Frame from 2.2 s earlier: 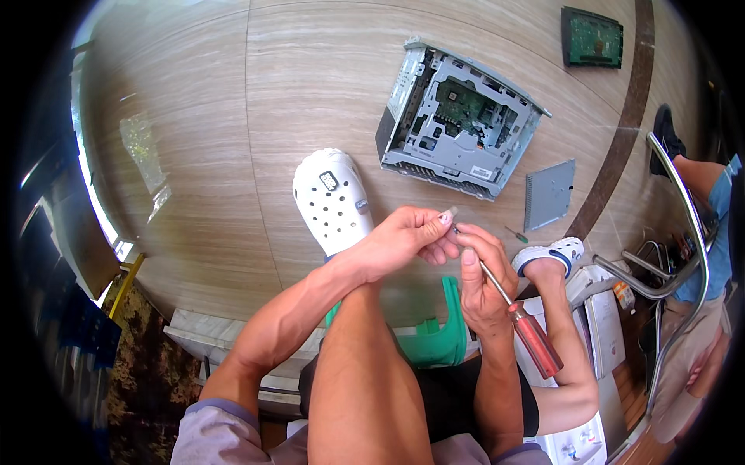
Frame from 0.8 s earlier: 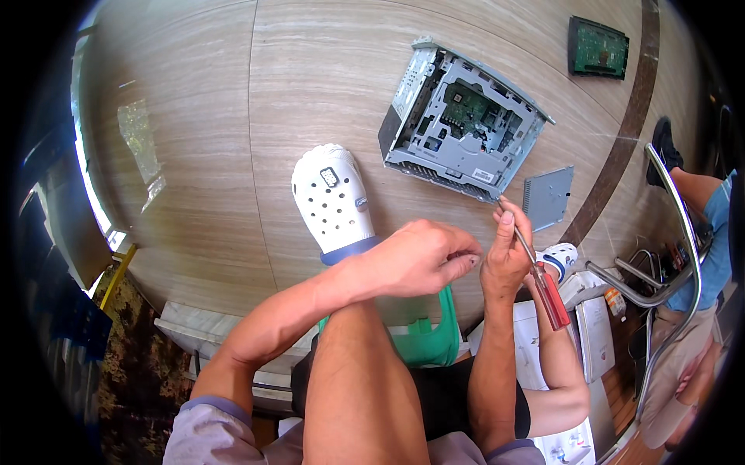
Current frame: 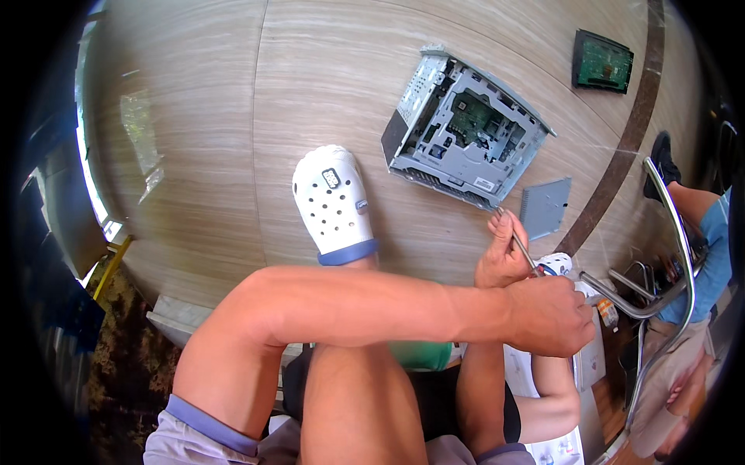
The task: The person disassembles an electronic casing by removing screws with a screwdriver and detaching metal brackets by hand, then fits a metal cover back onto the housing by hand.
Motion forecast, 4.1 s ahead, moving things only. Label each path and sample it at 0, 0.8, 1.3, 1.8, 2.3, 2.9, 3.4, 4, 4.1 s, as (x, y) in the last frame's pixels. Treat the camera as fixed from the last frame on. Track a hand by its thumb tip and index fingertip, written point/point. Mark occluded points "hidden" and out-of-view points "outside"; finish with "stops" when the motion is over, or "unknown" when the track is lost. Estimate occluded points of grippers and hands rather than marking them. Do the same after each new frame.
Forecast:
left hand: (565, 338)/(565, 326) (572, 326)/(571, 314) stops
right hand: (504, 219)/(503, 213) (515, 230)/(523, 226) (513, 231)/(525, 225) (510, 233)/(526, 227) (510, 233)/(525, 225) stops

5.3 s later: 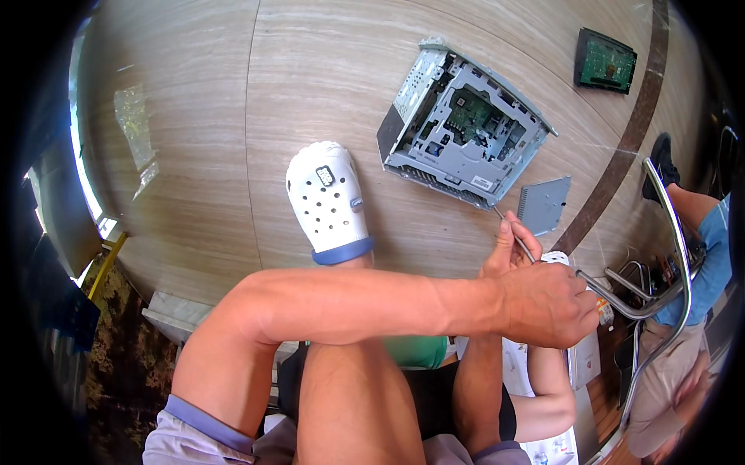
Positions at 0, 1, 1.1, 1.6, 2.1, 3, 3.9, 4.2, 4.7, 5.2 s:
red-handled screwdriver: (533, 260) (574, 311) (545, 278) (482, 226) stops
gray metal cover plate: (542, 205) (542, 205) (542, 205) (542, 205) (542, 205) (536, 211) (543, 239) (548, 242) (561, 234) (556, 231)
left hand: (571, 322)/(566, 311) (530, 312)/(558, 270) (485, 243)/(497, 211) (383, 189)/(387, 175) (343, 172)/(344, 166) (344, 164)/(342, 161) (357, 155)/(356, 150) (359, 155)/(358, 151) (363, 158)/(360, 154) (363, 161)/(361, 157)
right hand: (502, 228)/(518, 225) (520, 266)/(532, 246) (501, 244)/(507, 235) (456, 240)/(461, 240) (541, 225)/(546, 224) (540, 234)/(544, 230) (555, 259)/(560, 250) (569, 260)/(578, 250) (590, 234)/(606, 224) (581, 227)/(594, 223)

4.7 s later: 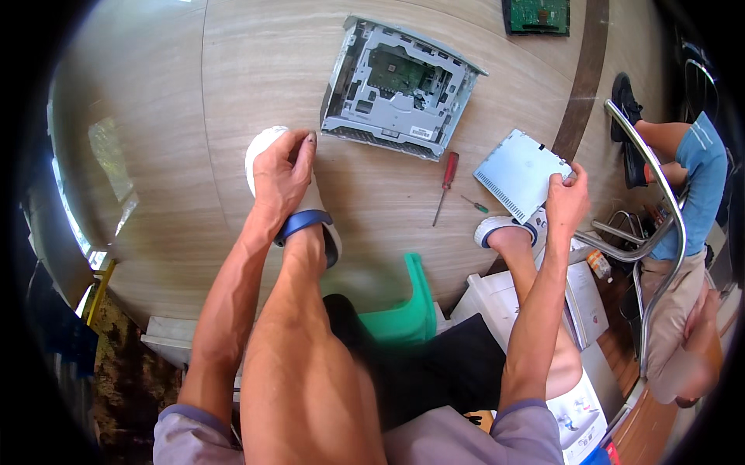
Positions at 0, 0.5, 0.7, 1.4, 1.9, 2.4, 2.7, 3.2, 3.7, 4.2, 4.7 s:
gray metal cover plate: (521, 174) (517, 173) (514, 174) (513, 169) (525, 224) (462, 202) (433, 213) (383, 168) (394, 141) (379, 112) (375, 92)
left hand: (312, 138)/(310, 136) (313, 141)/(311, 138) (313, 138)/(311, 136) (314, 143)/(313, 138) (423, 256)/(427, 214) (476, 281)/(472, 225) (413, 188)/(434, 196) (381, 136)/(396, 140) (357, 143)/(349, 113) (347, 133)/(338, 106) (352, 127)/(342, 104)
right hand: (559, 177)/(574, 165) (548, 172)/(562, 167) (536, 170)/(541, 167) (534, 167)/(542, 162) (542, 235)/(553, 226) (430, 247)/(478, 203) (457, 258)/(490, 216) (457, 225)/(451, 210) (463, 201)/(458, 187) (456, 180)/(452, 165) (463, 165)/(459, 152)

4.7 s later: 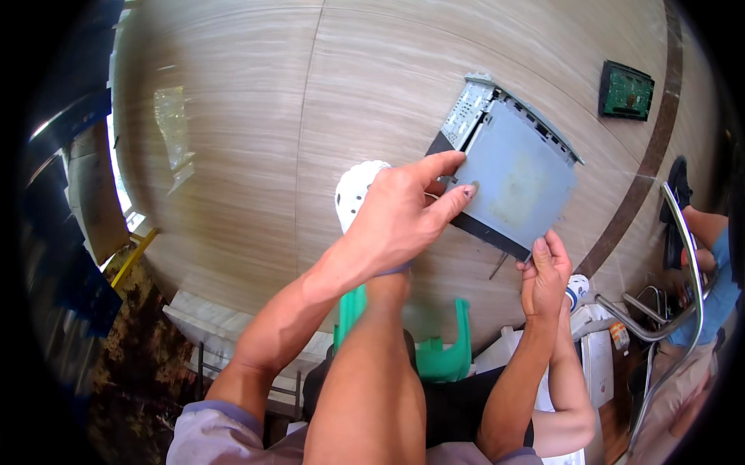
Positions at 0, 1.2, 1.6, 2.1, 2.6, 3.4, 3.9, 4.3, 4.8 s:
gray metal cover plate: (514, 183) (515, 167) (515, 164) (512, 164) (510, 163) (508, 164) (509, 168) (512, 172) (515, 173)
left hand: (469, 193)/(456, 162) (459, 163)/(460, 143) (458, 165)/(459, 143) (459, 157)/(458, 142) (446, 180)/(442, 157) (441, 210)/(443, 168) (449, 219)/(445, 175) (450, 213)/(445, 179) (453, 217)/(449, 180)
right hand: (539, 237)/(536, 222) (540, 224)/(538, 218) (540, 223)/(539, 217) (538, 221)/(538, 215) (539, 216)/(533, 214) (539, 217)/(534, 215) (543, 221)/(543, 211) (551, 222)/(553, 208) (564, 217)/(557, 202)

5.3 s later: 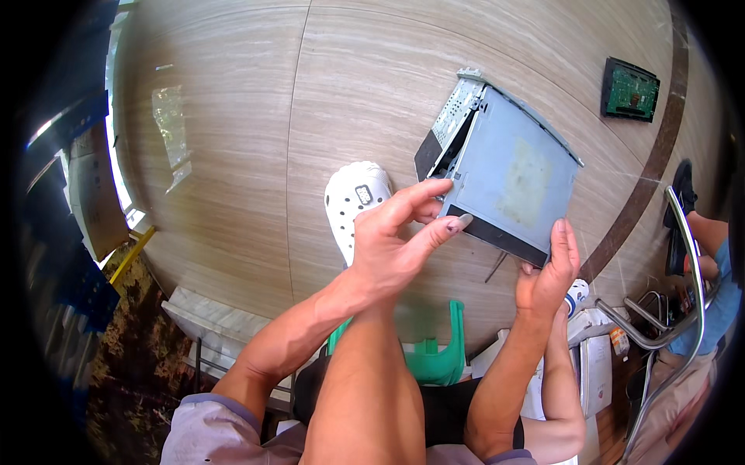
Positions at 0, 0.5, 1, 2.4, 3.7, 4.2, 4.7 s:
left hand: (449, 225)/(447, 181) (453, 224)/(450, 179) (439, 204)/(434, 174) (472, 208)/(441, 124) (473, 169)/(446, 124) (481, 165)/(449, 122) (479, 160)/(449, 118)
right hand: (565, 221)/(551, 207) (568, 221)/(553, 209) (544, 213)/(548, 207) (550, 210)/(548, 206) (532, 113)/(552, 92) (495, 109)/(504, 93) (497, 111)/(502, 95)

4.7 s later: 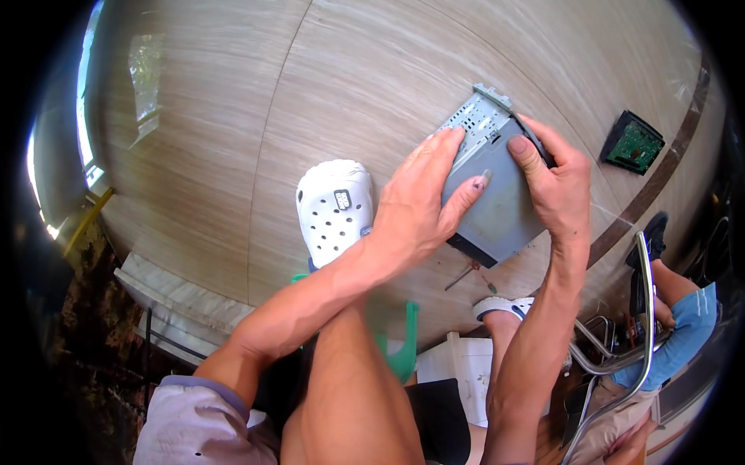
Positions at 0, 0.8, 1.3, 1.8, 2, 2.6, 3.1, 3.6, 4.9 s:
gray metal cover plate: (501, 200) (491, 199) (489, 197) (477, 190) (482, 179) (475, 167) (482, 160) (489, 137) (463, 157)
metal electronics housing: (483, 149) (491, 168) (500, 179) (487, 186) (496, 184) (492, 176) (499, 168) (493, 143) (478, 149)
left hand: (476, 185)/(454, 131) (471, 177)/(451, 134) (443, 164)/(442, 136) (380, 120)/(417, 109) (400, 65)/(432, 75) (380, 125)/(392, 79) (408, 96)/(422, 73) (300, 25)/outside (365, 61)/(404, 75)
right hand: (509, 139)/(515, 120) (508, 135)/(512, 121) (503, 133)/(506, 119) (517, 124)/(512, 115) (557, 144)/(534, 123) (511, 216)/(528, 190) (516, 202)/(517, 190) (527, 192)/(507, 203) (501, 121)/(536, 112)

